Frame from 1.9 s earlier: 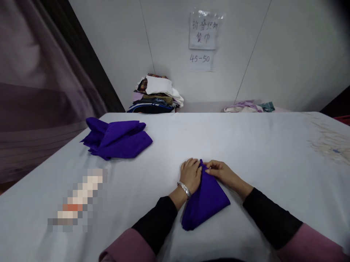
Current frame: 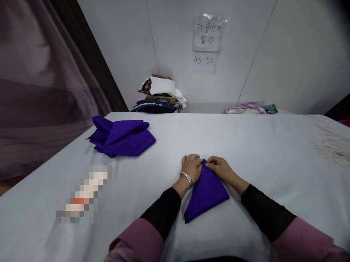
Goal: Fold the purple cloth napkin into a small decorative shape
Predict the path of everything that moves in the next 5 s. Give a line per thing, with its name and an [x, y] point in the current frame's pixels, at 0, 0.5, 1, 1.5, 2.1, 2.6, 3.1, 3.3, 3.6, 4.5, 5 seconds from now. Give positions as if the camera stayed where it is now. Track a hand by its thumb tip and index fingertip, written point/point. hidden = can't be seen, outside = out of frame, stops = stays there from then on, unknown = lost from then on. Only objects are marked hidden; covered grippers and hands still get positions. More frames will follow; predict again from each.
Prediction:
purple cloth napkin: [206, 193] [205, 192] [205, 190] [205, 191] [204, 190] [205, 177] [200, 182] [198, 182] [198, 182] [201, 181] [201, 180]
left hand: [201, 164]/[204, 162] [201, 164]/[204, 163] [204, 166]/[205, 162] [204, 167]/[202, 162] [204, 168]/[202, 163] [207, 173]/[206, 170] [187, 189]/[194, 186] [169, 189]/[173, 181] [168, 191]/[172, 183] [175, 186]/[177, 182] [172, 181]/[173, 183]
right hand: [206, 164]/[208, 166] [205, 163]/[206, 166] [205, 162]/[206, 164] [204, 163]/[202, 159] [205, 163]/[204, 162] [213, 153]/[211, 153] [227, 203]/[220, 206] [227, 200]/[219, 200] [228, 199]/[221, 200] stops

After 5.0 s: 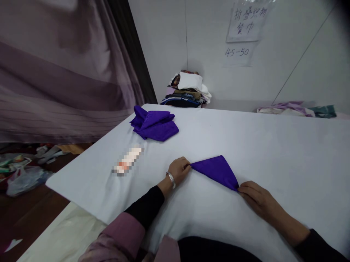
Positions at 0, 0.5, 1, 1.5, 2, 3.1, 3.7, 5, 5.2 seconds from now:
left hand: [189, 166]/[190, 168] [190, 166]/[192, 165] [188, 166]/[191, 167] [188, 166]/[192, 169] [200, 165]/[192, 168] [221, 176]/[207, 164] [218, 177]/[230, 172] unknown
right hand: [243, 194]/[237, 192] [244, 194]/[236, 193] [244, 194]/[237, 193] [244, 195]/[236, 193] [242, 194]/[238, 198] [242, 201]/[235, 194] [243, 200]/[236, 193] [245, 211]/[237, 191] [248, 217]/[241, 194]

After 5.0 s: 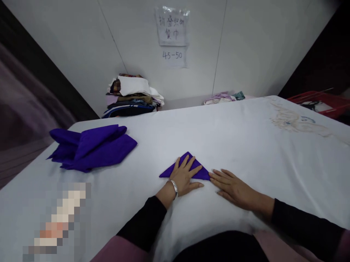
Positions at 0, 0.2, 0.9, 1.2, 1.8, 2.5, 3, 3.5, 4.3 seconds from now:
right hand: [219, 193]/[209, 180] [223, 196]/[213, 180] [187, 171]/[187, 155] [191, 177]/[190, 157] [203, 184]/[201, 164] [183, 172]/[181, 155] [182, 171]/[179, 155] [182, 175]/[179, 157] [182, 175]/[179, 158]

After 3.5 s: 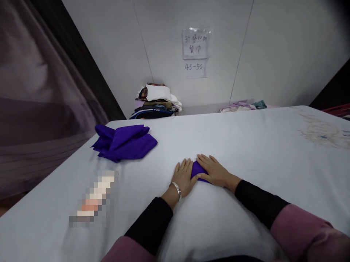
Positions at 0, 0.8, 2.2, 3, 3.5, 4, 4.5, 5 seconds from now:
left hand: [198, 174]/[195, 161] [175, 178]/[178, 173] [176, 177]/[180, 176] [171, 174]/[176, 166] [201, 165]/[193, 155] [185, 167]/[179, 159] [177, 165]/[172, 157] [204, 161]/[195, 151]

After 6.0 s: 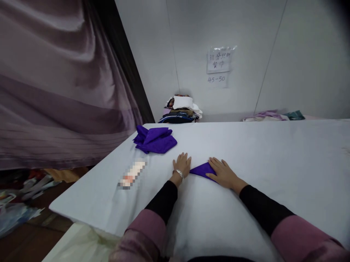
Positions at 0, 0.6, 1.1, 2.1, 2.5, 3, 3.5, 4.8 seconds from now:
left hand: [191, 159]/[188, 154] [218, 168]/[213, 156] unknown
right hand: [207, 174]/[207, 161] [209, 175]/[210, 157] [228, 195]/[224, 174] [246, 204]/[241, 183] [245, 187]/[240, 188] [238, 188]/[239, 191] [240, 184]/[237, 184] [207, 185]/[212, 166]

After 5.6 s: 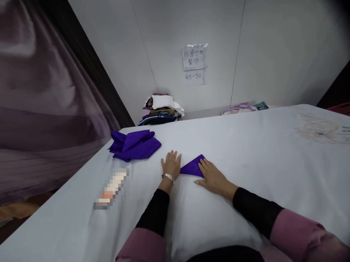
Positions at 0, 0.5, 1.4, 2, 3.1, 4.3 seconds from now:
left hand: [179, 157]/[177, 152] [187, 159]/[182, 154] [207, 167]/[203, 156] [210, 169]/[205, 157] stops
right hand: [196, 183]/[198, 164] [196, 183]/[198, 164] [196, 180]/[196, 160] [212, 194]/[209, 172] [228, 199]/[223, 175] [213, 194]/[210, 172]

